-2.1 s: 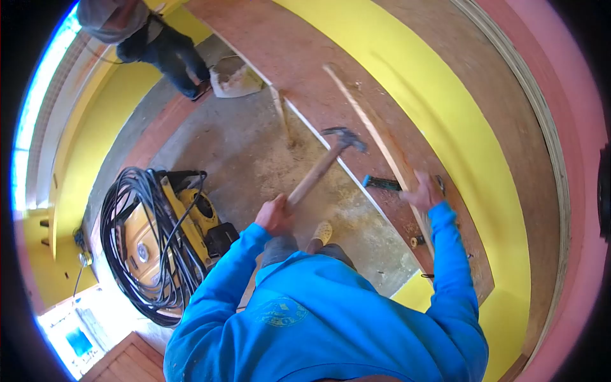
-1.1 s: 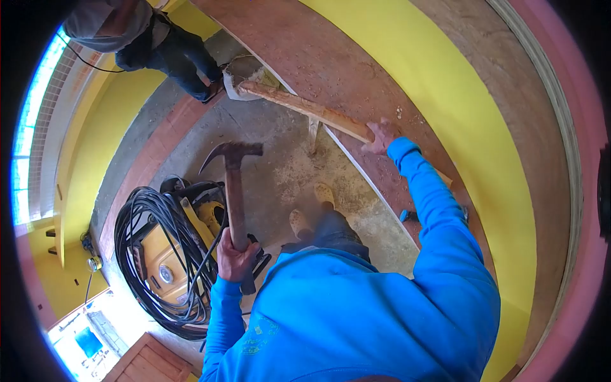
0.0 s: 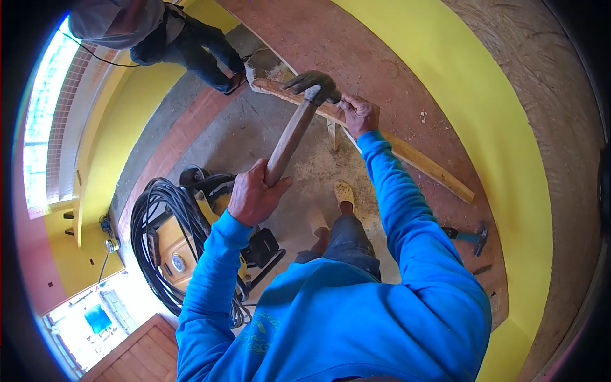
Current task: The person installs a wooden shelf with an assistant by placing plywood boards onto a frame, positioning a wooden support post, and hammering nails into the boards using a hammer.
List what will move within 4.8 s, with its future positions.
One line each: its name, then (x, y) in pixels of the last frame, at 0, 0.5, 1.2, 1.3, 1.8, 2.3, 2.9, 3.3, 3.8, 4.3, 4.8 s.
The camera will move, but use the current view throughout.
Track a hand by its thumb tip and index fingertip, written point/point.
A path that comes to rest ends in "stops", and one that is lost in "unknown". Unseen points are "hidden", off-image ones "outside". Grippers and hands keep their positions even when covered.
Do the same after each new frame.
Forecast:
wooden-handled claw hammer: (293, 136) (309, 129) (302, 133) (305, 128) (307, 114) (296, 132) (304, 126) (302, 131) (301, 125) (197, 211) (194, 175)
long rough wooden post: (385, 141) (385, 141) (385, 141) (385, 141) (385, 141) (350, 135) (344, 124) (344, 122) (343, 123) (206, 98) (210, 6)
left hand: (288, 182)/(274, 170) (293, 168)/(284, 153) (290, 173)/(282, 156) (291, 170)/(283, 152) (286, 156)/(280, 135) (275, 188)/(267, 161) (285, 163)/(282, 146) (287, 167)/(283, 151) (282, 163)/(278, 148) (222, 228)/(216, 226) (203, 208)/(198, 203)
right hand: (341, 102)/(340, 95) (337, 107)/(345, 96) (337, 107)/(346, 92) (337, 105)/(346, 95) (340, 111)/(355, 95) (364, 139)/(366, 129) (368, 137)/(369, 127) (368, 132)/(369, 124) (367, 136)/(369, 124) (334, 113)/(346, 92) (270, 15)/outside

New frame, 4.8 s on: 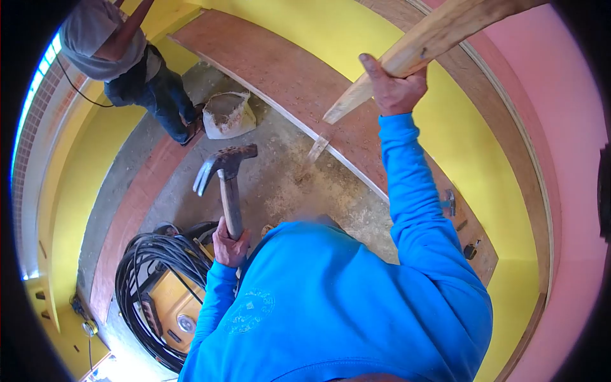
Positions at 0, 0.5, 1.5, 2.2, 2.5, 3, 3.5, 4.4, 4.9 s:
wooden-handled claw hammer: (230, 198) (246, 196) hidden (310, 83) (301, 135) (349, 59) (310, 87) (346, 61) (326, 82)
long rough wooden post: (406, 55) (389, 48) (398, 30) (400, 26) (399, 25) (411, 16) (406, 21) (409, 24) (416, 16)
left hand: (246, 230)/(237, 226) (249, 229)/(241, 217) outside (319, 110)/(313, 84) (325, 106)/(327, 89) (334, 88)/(331, 81) (326, 93)/(322, 92) (335, 88)/(330, 79) (316, 84)/(315, 78)
right hand: (363, 56)/(401, 48) (359, 41)/(390, 44) (363, 45)/(392, 36) (377, 35)/(392, 25) (378, 35)/(396, 23) (375, 38)/(386, 28) (384, 37)/(407, 24) (354, 55)/(360, 55) (351, 57)/(358, 57)

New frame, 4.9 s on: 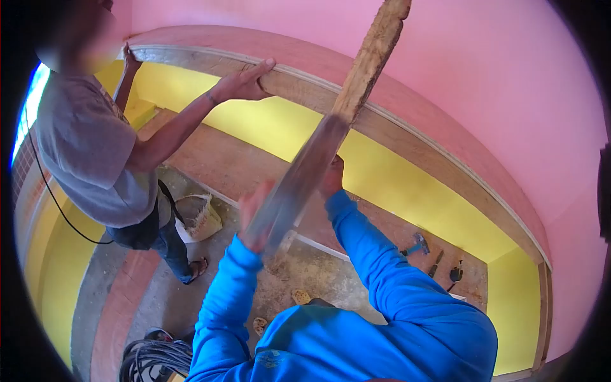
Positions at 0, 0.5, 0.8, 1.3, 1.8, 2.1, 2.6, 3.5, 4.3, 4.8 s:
wooden-handled claw hammer: (291, 191) (247, 260) (268, 232) (250, 261) (271, 297) (290, 327) (356, 367) outside outside outside
long rough wooden post: (349, 103) (341, 113) (339, 114) (341, 122) stops
left hand: (284, 195)/(282, 190) (285, 199)/(279, 187) (286, 193)/(277, 180) (249, 279)/(246, 271) (273, 321)/(265, 319) (304, 347)/(293, 348) (372, 374)/(362, 381) outside outside outside
right hand: (304, 159)/(309, 156) (303, 159)/(308, 158) (305, 159)/(309, 158) (373, 180)/(397, 148) (401, 163)/(429, 132) (368, 262)/(373, 239) (372, 328)/(378, 321) outside unknown

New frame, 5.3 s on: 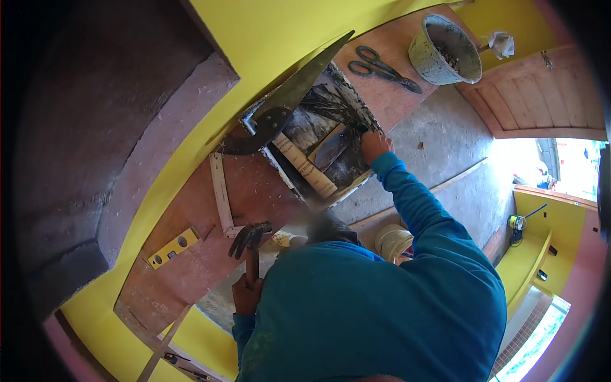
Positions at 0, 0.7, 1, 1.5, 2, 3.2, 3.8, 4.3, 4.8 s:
wooden-handled claw hammer: (252, 263) (241, 272) (243, 268) (244, 272) (248, 270) outside outside outside outside
long dark nail: hidden (355, 115) hidden hidden hidden hidden hidden hidden outside
left hand: (260, 280)/(255, 281) (250, 287)/(245, 288) (251, 284)/(245, 286) (253, 287)/(245, 289) (259, 290)/(256, 283) outside outside outside outside
right hand: (367, 143)/(370, 143) (367, 111)/(364, 109) (342, 105)/(339, 100) (327, 100)/(320, 94) (302, 99)/(302, 97) (156, 369)/(161, 367) unknown

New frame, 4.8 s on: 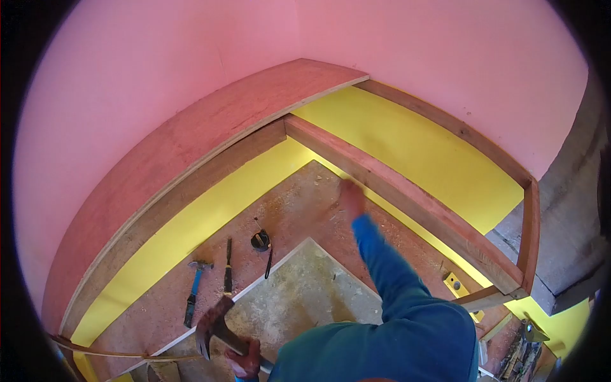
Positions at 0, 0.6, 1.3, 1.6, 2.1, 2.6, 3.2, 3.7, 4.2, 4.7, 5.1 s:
wooden-handled claw hammer: (230, 340) (256, 298) (201, 284) (184, 270) (159, 289) (173, 253) (215, 97) (218, 70) (228, 96) (203, 65) (154, 60)
long dark nail: (290, 179) (281, 307) (242, 192) (225, 105) (245, 89) (264, 86) (282, 85) (284, 87) (283, 89) (283, 94) (283, 94)
left hand: (255, 343)/(249, 339) (272, 310)/(266, 308) (229, 296)/(225, 292) (198, 281)/(206, 278) (175, 298)/(176, 291) (186, 277)/(177, 255) (203, 130)/(204, 89) (221, 93)/(223, 61) (218, 115)/(225, 81) (210, 82)/(214, 52) (182, 30)/(182, 22)
right hand: (334, 191)/(331, 187) (296, 310)/(292, 311) (259, 265)/(264, 265) (237, 99)/(246, 104) (243, 93)/(249, 95) (335, 96)/(333, 99) (279, 93)/(277, 94) (279, 97)/(279, 95) (281, 96)/(279, 94) (300, 69)/(303, 67) (301, 74)/(305, 69)

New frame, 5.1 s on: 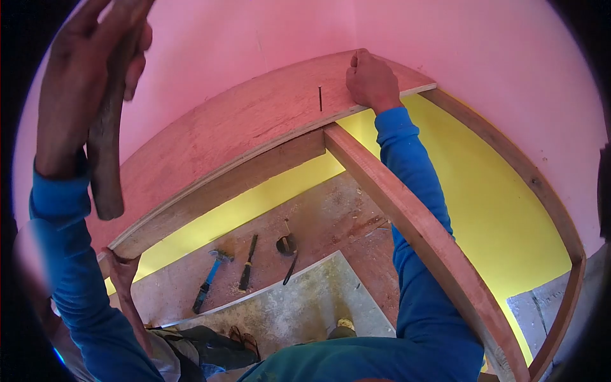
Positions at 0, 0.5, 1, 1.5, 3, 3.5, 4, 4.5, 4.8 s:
wooden-handled claw hammer: (116, 67) (111, 70) (128, 92) (213, 116) (186, 85) (171, 64) (208, 105) (233, 87) (236, 115)
left hand: (145, 19)/(158, 5) (147, 20)/(153, 26) (149, 68)/(168, 47) (192, 92)/(196, 68) (173, 100)/(178, 68) (157, 74)/(168, 33) (186, 129)/(193, 81) (195, 111)/(206, 77) (202, 99)/(211, 62)
right hand: (353, 70)/(359, 65) (354, 71)/(359, 67) (354, 70)/(360, 63) (355, 71)/(359, 63) (355, 71)/(361, 66) (353, 70)/(359, 66) (423, 148)/(396, 149) stops

